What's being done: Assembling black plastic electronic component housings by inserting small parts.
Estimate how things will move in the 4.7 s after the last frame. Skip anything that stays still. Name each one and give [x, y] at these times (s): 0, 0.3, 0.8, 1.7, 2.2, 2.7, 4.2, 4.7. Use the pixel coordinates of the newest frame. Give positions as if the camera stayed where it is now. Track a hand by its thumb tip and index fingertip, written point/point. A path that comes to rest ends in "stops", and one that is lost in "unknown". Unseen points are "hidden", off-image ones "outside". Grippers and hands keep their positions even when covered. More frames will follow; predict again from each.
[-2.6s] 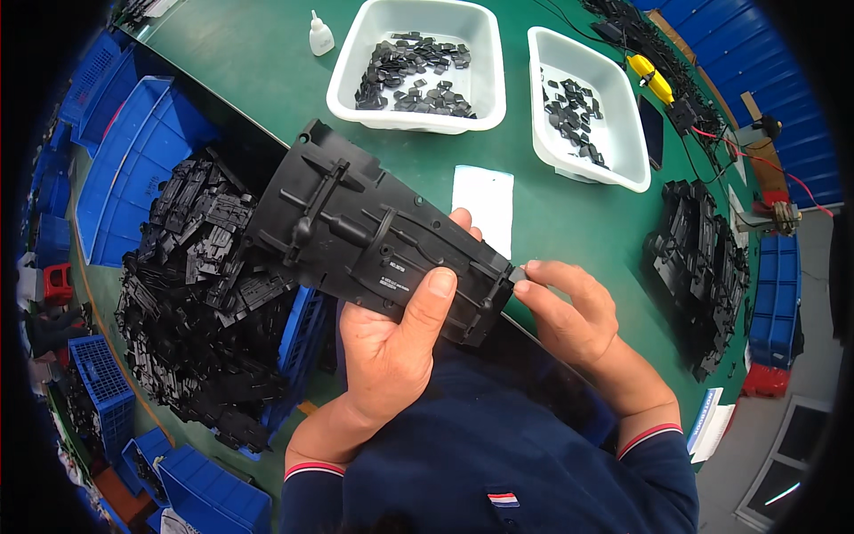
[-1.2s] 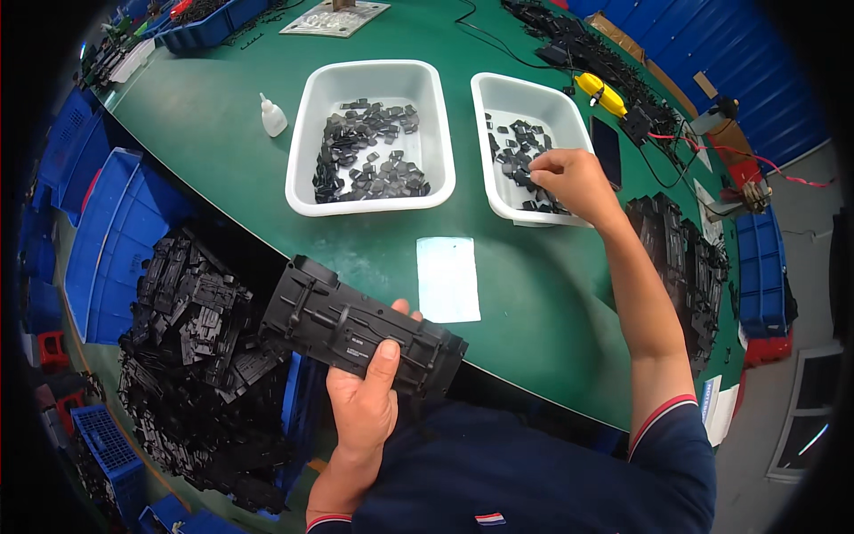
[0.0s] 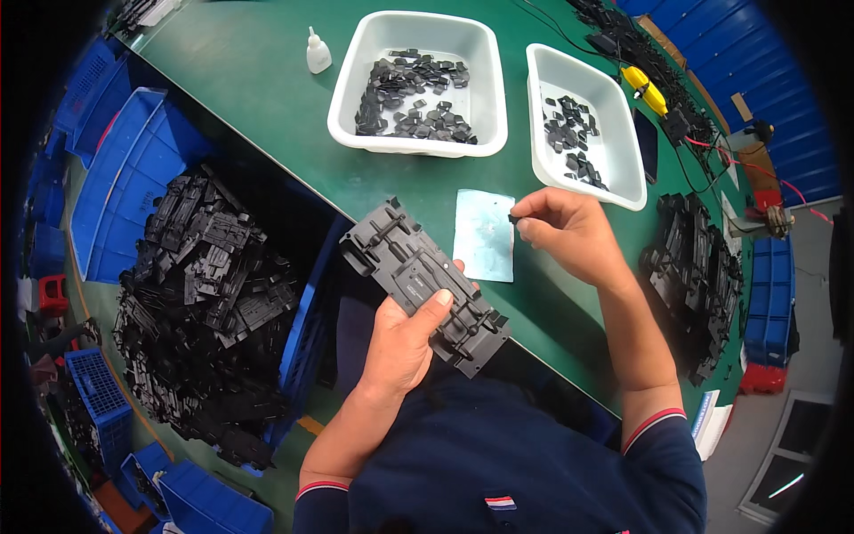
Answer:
black plastic toy car chassis: [424, 287] [425, 285] [426, 285] [405, 273] [409, 246] [411, 239] [384, 284] [410, 285]
small black plastic tab: [514, 218] [495, 225] [489, 220] [538, 307] [509, 328] [503, 323] hidden hidden
left hand: [446, 292]/[450, 268] [448, 290]/[452, 265] [452, 292]/[454, 264] [433, 281]/[434, 241] [456, 256]/[446, 212] [466, 255]/[461, 211] [415, 297]/[419, 267] [439, 301]/[445, 273]
right hand: [523, 223]/[514, 212] [504, 228]/[498, 219] [501, 220]/[494, 211] [538, 309]/[549, 311] [515, 330]/[520, 332] [511, 329]/[510, 329] [446, 119]/[446, 114] [448, 117]/[440, 105]

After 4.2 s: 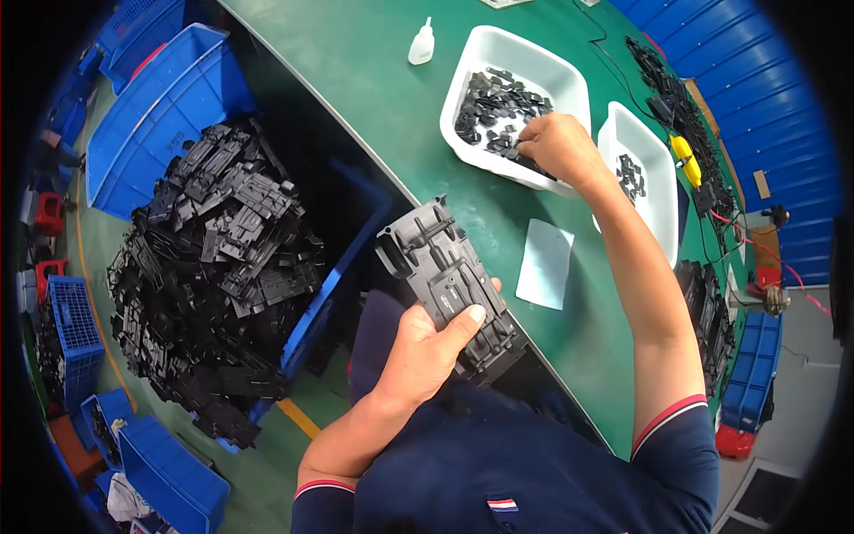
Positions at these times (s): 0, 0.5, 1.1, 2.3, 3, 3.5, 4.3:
black plastic toy car chassis: [451, 291] [474, 297] [487, 305] [506, 310] [537, 320] stops
small black plastic tab: hidden [522, 133] [583, 223] [579, 268] [588, 311] stops
left hand: [482, 310]/[487, 282] [501, 317]/[506, 292] [512, 322]/[517, 295] [531, 331]/[537, 308] [560, 360]/[557, 363] [557, 362]/[558, 357] [553, 366]/[553, 366]
right hand: [524, 147]/[523, 141] [525, 145]/[519, 132] [588, 226]/[580, 217] [589, 277]/[590, 271] [582, 319]/[599, 320] [587, 321]/[601, 320] [594, 331]/[599, 323]

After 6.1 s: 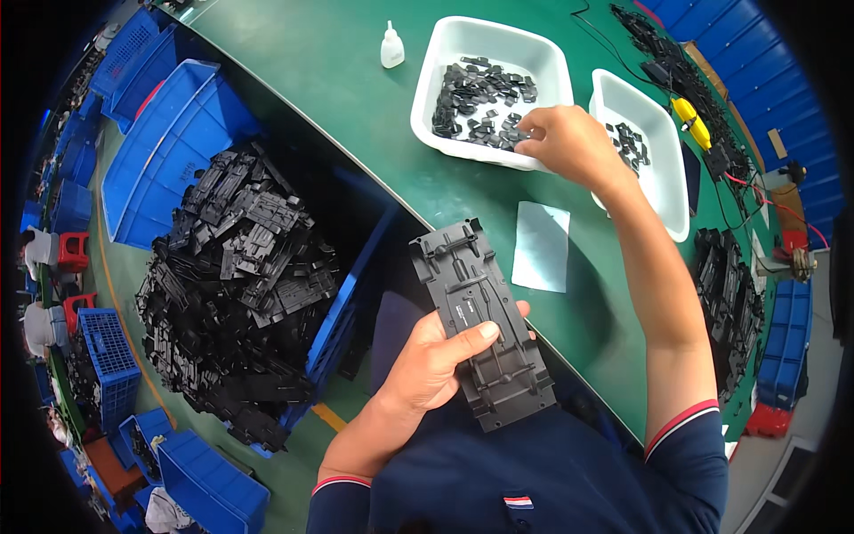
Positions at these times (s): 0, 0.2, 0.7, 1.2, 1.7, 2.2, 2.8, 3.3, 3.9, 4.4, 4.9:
black plastic toy car chassis: [482, 322] [474, 317] [474, 315] [494, 317] [500, 309] [495, 298] [491, 296] [495, 297] [532, 303] [534, 297] [534, 295]
small black plastic tab: hidden hidden [533, 122] [584, 198] [580, 233] [556, 232] [544, 229] [568, 243] [551, 317] [538, 337] [533, 338]
left hand: [495, 326]/[506, 296] [488, 320]/[500, 292] [500, 330]/[504, 299] [515, 329]/[520, 302] [521, 322]/[526, 300] [516, 316]/[521, 288] [515, 312]/[518, 284] [521, 315]/[525, 287] [552, 347]/[556, 320] [547, 358]/[545, 334] [542, 354]/[542, 344]
right hand: [526, 146]/[531, 132] [527, 149]/[529, 142] [539, 128]/[532, 118] [591, 200]/[582, 186] [592, 237]/[581, 227] [561, 234]/[558, 226] [555, 230]/[552, 222] [578, 254]/[577, 247] [566, 329]/[561, 327] [555, 343]/[549, 343] [553, 345]/[545, 342]

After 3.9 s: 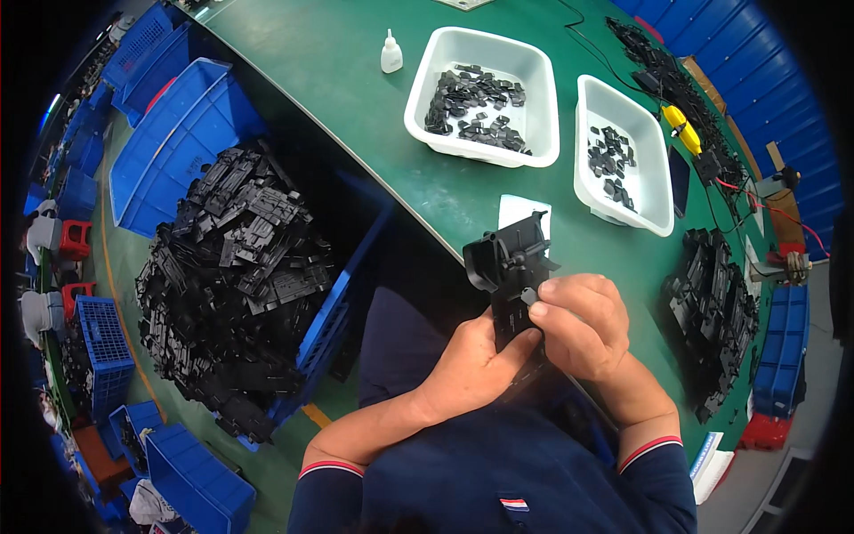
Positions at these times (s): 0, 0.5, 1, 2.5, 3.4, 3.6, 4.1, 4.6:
black plastic toy car chassis: [514, 287] [517, 280] [518, 278] [520, 276] [707, 311] [751, 345] [741, 329] [739, 326]
small black plastic tab: [530, 295] [517, 313] [512, 314] hidden hidden hidden hidden hidden
left hand: [534, 331]/[538, 307] [529, 341]/[527, 319] [524, 338]/[524, 329] [518, 335]/[515, 320] [637, 376]/[636, 318] [600, 376]/[605, 331] [541, 347]/[546, 310] [461, 341]/[464, 299]
right hand: [546, 310]/[538, 302] [535, 323]/[526, 316] [533, 325]/[522, 315] [527, 321]/[521, 310] [691, 359]/[726, 332] [745, 353]/[762, 353] [742, 338]/[757, 343] [639, 189]/[641, 184]

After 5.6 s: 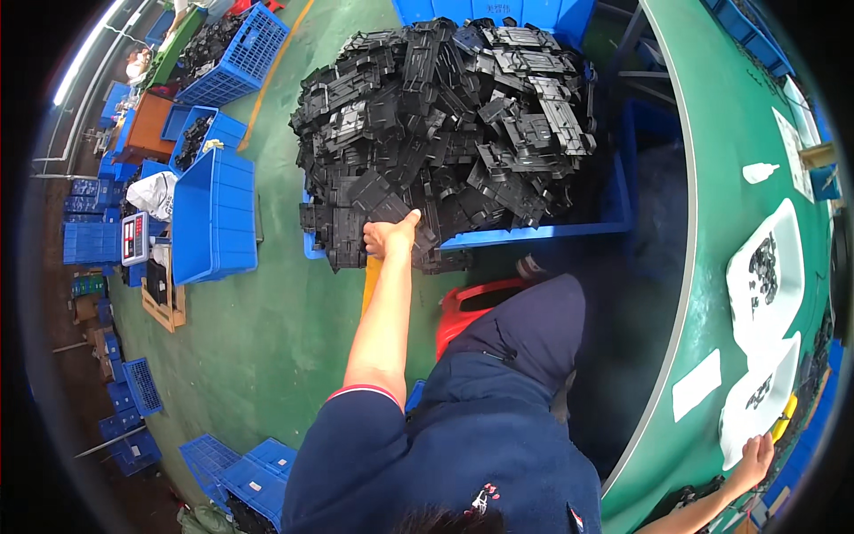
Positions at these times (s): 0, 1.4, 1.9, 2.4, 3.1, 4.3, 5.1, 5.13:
black plastic toy car chassis: [391, 211] [695, 388] [666, 356] [665, 368] [662, 365] [696, 375] [663, 366] [663, 365]
small black plastic tab: hidden hidden hidden [703, 376] [704, 372] [671, 453] [696, 379] [696, 379]
left hand: [415, 215]/[370, 228] [663, 372]/[693, 372] [668, 382]/[679, 363] [669, 393]/[674, 380] [666, 393]/[671, 381] [692, 410]/[704, 387] [671, 387]/[673, 380] [671, 388]/[674, 380]
right hand: [758, 440]/[766, 434] [694, 443]/[697, 436] [697, 421]/[702, 415] [706, 382]/[707, 373] [708, 378]/[710, 370] [664, 454]/[678, 460] [701, 387]/[704, 379] [702, 386]/[705, 379]

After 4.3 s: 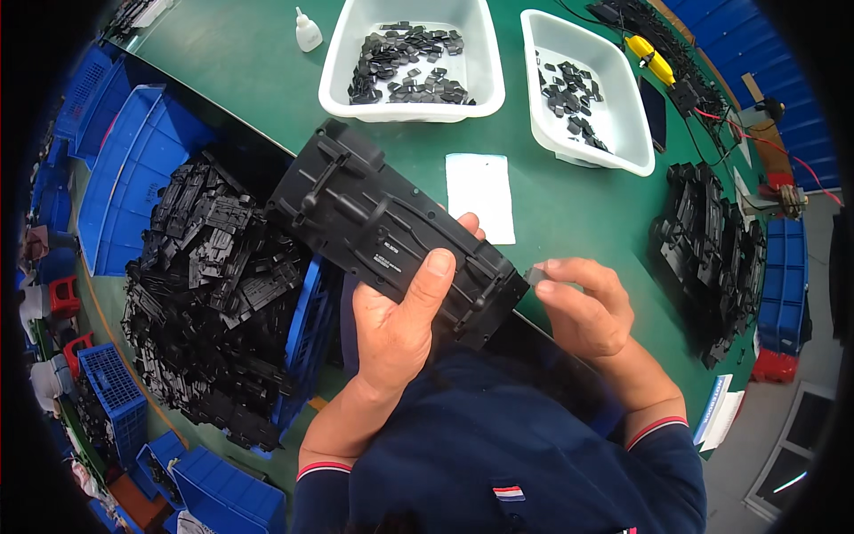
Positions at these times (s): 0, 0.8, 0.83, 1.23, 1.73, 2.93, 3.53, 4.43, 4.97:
black plastic toy car chassis: [398, 234] [420, 244] [420, 244] [420, 244] [420, 245] [405, 237] [401, 237] [403, 233] [398, 241]
small black plastic tab: [535, 276] [488, 188] [488, 188] [504, 193] [487, 184] [540, 276] [528, 275] hidden hidden
left hand: [443, 253]/[441, 213] [448, 245]/[457, 230] [448, 245]/[457, 229] [450, 246]/[458, 232] [451, 245]/[461, 232] [448, 258]/[439, 210] [458, 267]/[449, 215] [430, 243]/[432, 215] [430, 252]/[435, 229]
right hand: [540, 280]/[543, 276] [500, 184]/[496, 175] [500, 183]/[496, 174] [524, 202]/[515, 193] [498, 185]/[492, 178] [540, 283]/[543, 283] [537, 286]/[531, 280] [604, 158]/[604, 143] [584, 132]/[581, 125]

